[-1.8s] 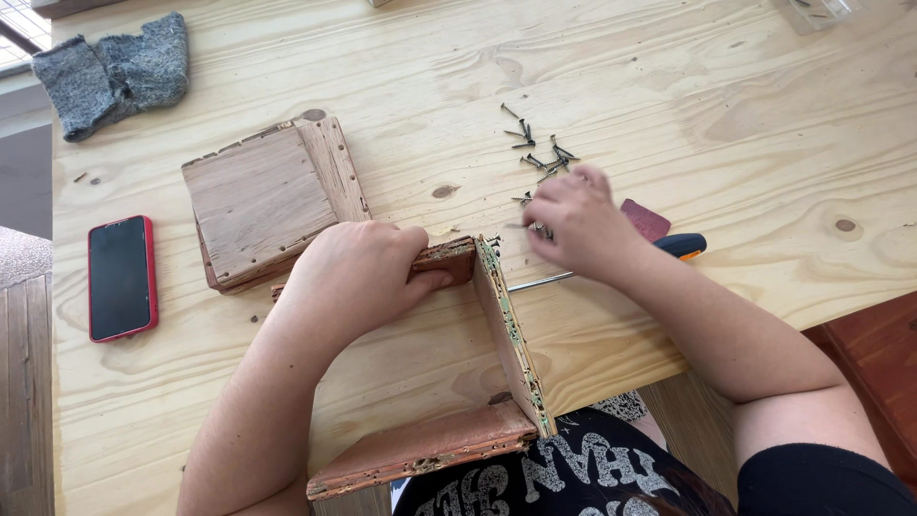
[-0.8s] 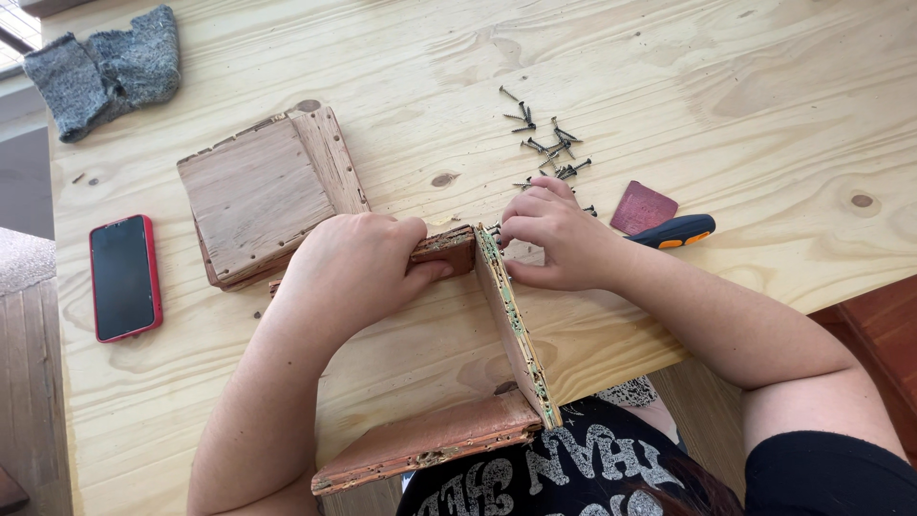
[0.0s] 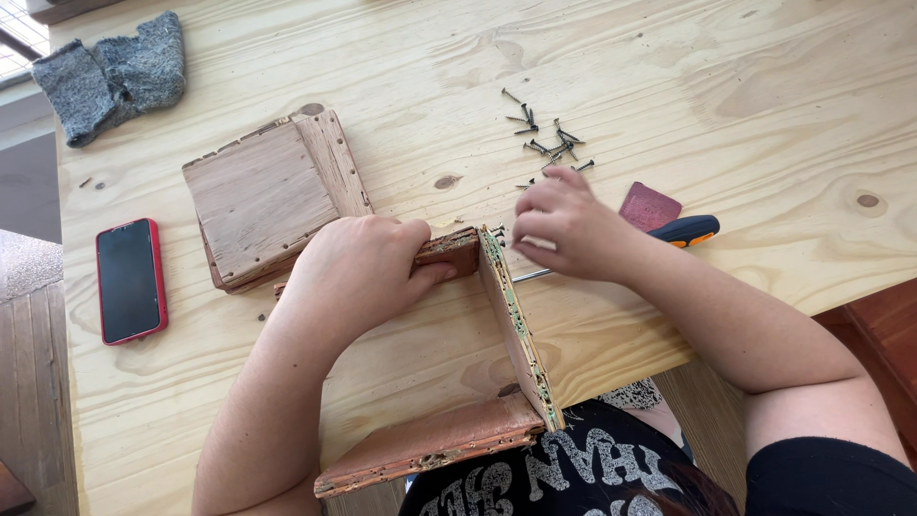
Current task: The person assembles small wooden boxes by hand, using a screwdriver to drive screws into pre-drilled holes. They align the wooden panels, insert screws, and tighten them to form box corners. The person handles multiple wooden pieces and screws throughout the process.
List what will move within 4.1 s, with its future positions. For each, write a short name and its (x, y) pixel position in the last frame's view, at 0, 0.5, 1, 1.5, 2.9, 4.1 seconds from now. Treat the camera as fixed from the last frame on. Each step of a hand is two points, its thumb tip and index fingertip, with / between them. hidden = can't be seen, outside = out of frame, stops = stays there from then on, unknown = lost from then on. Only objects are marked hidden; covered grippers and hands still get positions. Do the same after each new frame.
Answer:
dark metal screw: (503, 244) (499, 249) (527, 202) hidden hidden hidden
right hand: (517, 247)/(522, 239) (504, 235)/(512, 257) (538, 208)/(530, 202) (506, 225)/(501, 242) (510, 232)/(503, 233) (495, 221)/(508, 243)

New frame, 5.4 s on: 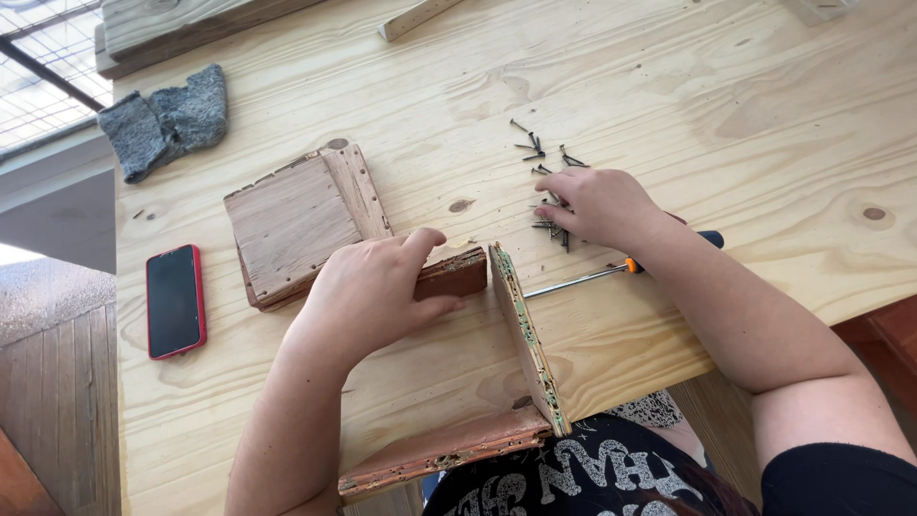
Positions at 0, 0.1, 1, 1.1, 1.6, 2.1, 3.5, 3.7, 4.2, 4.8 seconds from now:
reddish-brown square plywood panel: (424, 281) (420, 284) (278, 202) (289, 208) (313, 256) stops
screwdriver with dark blue and orange handle: (628, 267) (628, 267) (628, 267) (628, 267) (628, 267) (641, 274) (773, 369) (768, 353) (759, 358) (753, 360)
left hand: (450, 306)/(432, 248) (429, 302)/(416, 261) (230, 191)/(198, 177) (242, 195)/(215, 211) (235, 342)/(192, 296) (573, 470)/(533, 401) (546, 424)/(517, 403) (544, 426)/(513, 405) (539, 427)/(509, 420) (547, 427)/(517, 409)
right hand: (545, 207)/(546, 194) (541, 207)/(538, 182) (777, 292)/(821, 260) (861, 320)/(859, 327) (717, 421)/(675, 396) (699, 278)/(690, 251) (827, 354)/(815, 328) (835, 351)/(838, 349) (864, 340)/(834, 305) (852, 331)/(818, 306)

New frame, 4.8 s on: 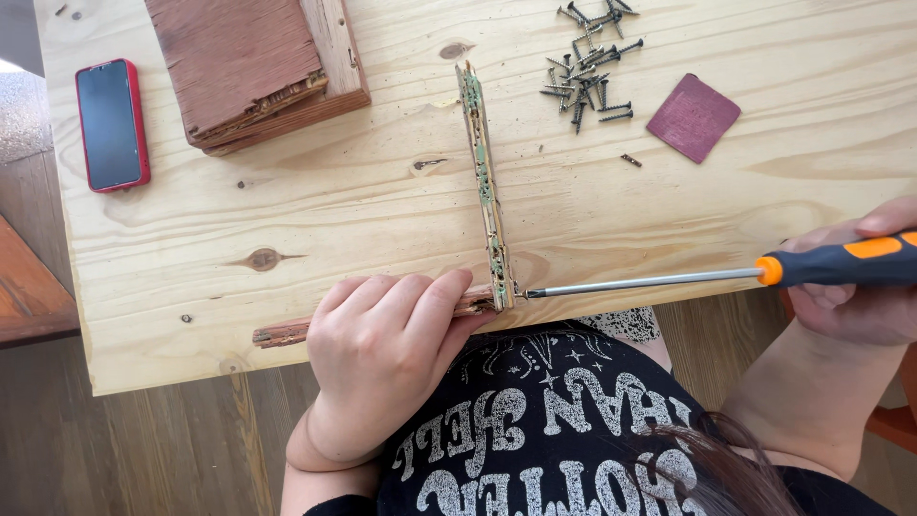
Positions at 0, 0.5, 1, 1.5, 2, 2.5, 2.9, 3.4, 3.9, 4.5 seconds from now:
screwdriver with dark blue and orange handle: (768, 271) (741, 273) (743, 270) (746, 267) (748, 268) (751, 252) (746, 267) (747, 266) (756, 267) (764, 267)
right hand: (912, 254)/(880, 218) outside/(846, 245) outside/(822, 246) outside/(873, 186) outside/(884, 193) outside/(895, 182) outside/(865, 215) outside/(846, 225) outside/(868, 225) outside/(893, 201)

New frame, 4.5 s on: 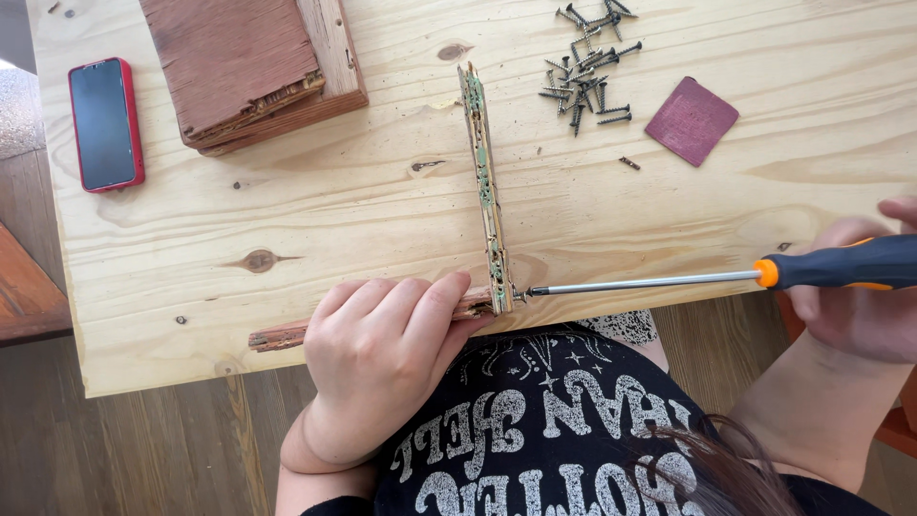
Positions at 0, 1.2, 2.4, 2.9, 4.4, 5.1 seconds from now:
screwdriver with dark blue and orange handle: (765, 272) (712, 313) (751, 285) (747, 263) (735, 253) (709, 254)
right hand: outside/(894, 207) (913, 282)/(820, 279) outside/(880, 253) (904, 237)/(856, 218) (888, 220)/(836, 211) (864, 217)/(819, 223)

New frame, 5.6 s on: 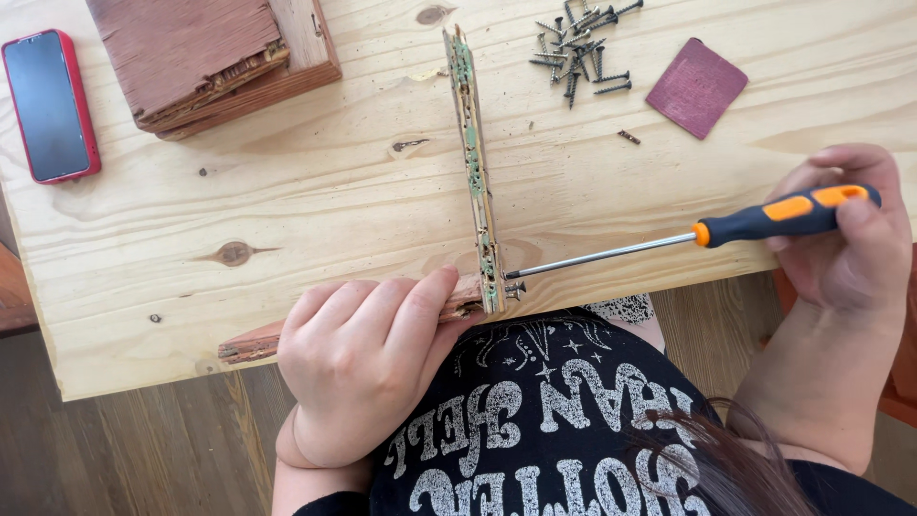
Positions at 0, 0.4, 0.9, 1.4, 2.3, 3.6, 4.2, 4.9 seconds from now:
screwdriver with dark blue and orange handle: (702, 234) (704, 234) (711, 237) (716, 236) (703, 225) (899, 59) stops
dark metal screw: (509, 275) (511, 276) (512, 278) (515, 276) (522, 265) (531, 273) (526, 268) (527, 267)
left hand: (480, 303)/(446, 279) (474, 284)/(493, 269) (480, 288)/(502, 269) (476, 283)/(501, 267) (475, 270)/(502, 262) (481, 273)/(505, 262) (468, 279)/(511, 262) (455, 279)/(512, 258)
right hand: (852, 195)/(814, 187) (862, 203)/(810, 165) (909, 215)/(817, 163) (896, 191)/(814, 184) (852, 185)/(799, 188) (831, 151)/outside (530, 282)/(522, 255) (538, 278)/(529, 255)

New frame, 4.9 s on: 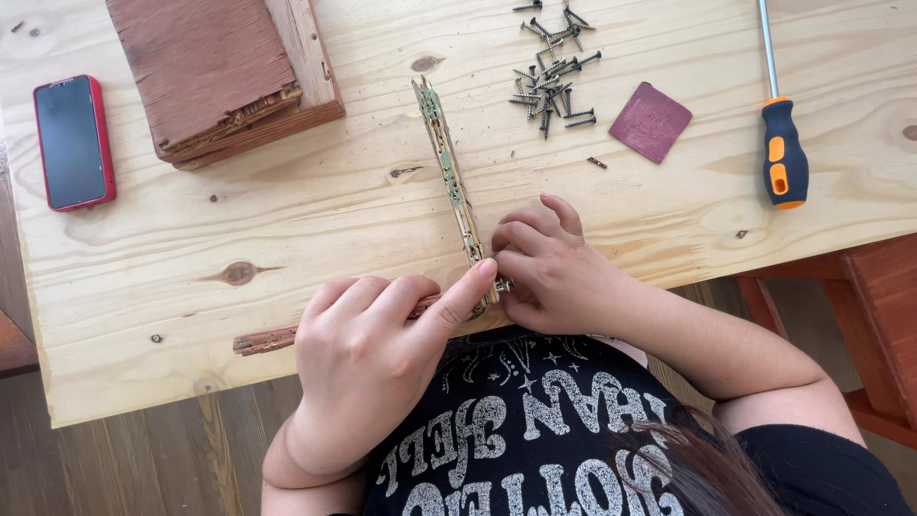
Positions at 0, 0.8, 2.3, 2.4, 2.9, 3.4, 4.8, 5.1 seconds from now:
L-shaped pair of joined plywood panels: (456, 192) (439, 208) (462, 187) (456, 190) (456, 188) (464, 188) (467, 185) (469, 181)
dark metal screw: (503, 275) hidden (557, 140) stops
left hand: (442, 284)/(490, 264) (497, 307)/(479, 277) (488, 300)/(485, 265) (486, 298)/(484, 265) (487, 301)/(484, 266) (486, 298)/(484, 265) stops
right hand: (518, 296)/(508, 275) (541, 265)/(539, 257) (508, 289)/(520, 279) (511, 288)/(516, 278) (513, 288)/(518, 278) (512, 297)/(508, 277) (518, 294)/(533, 285) (518, 292)/(525, 284)

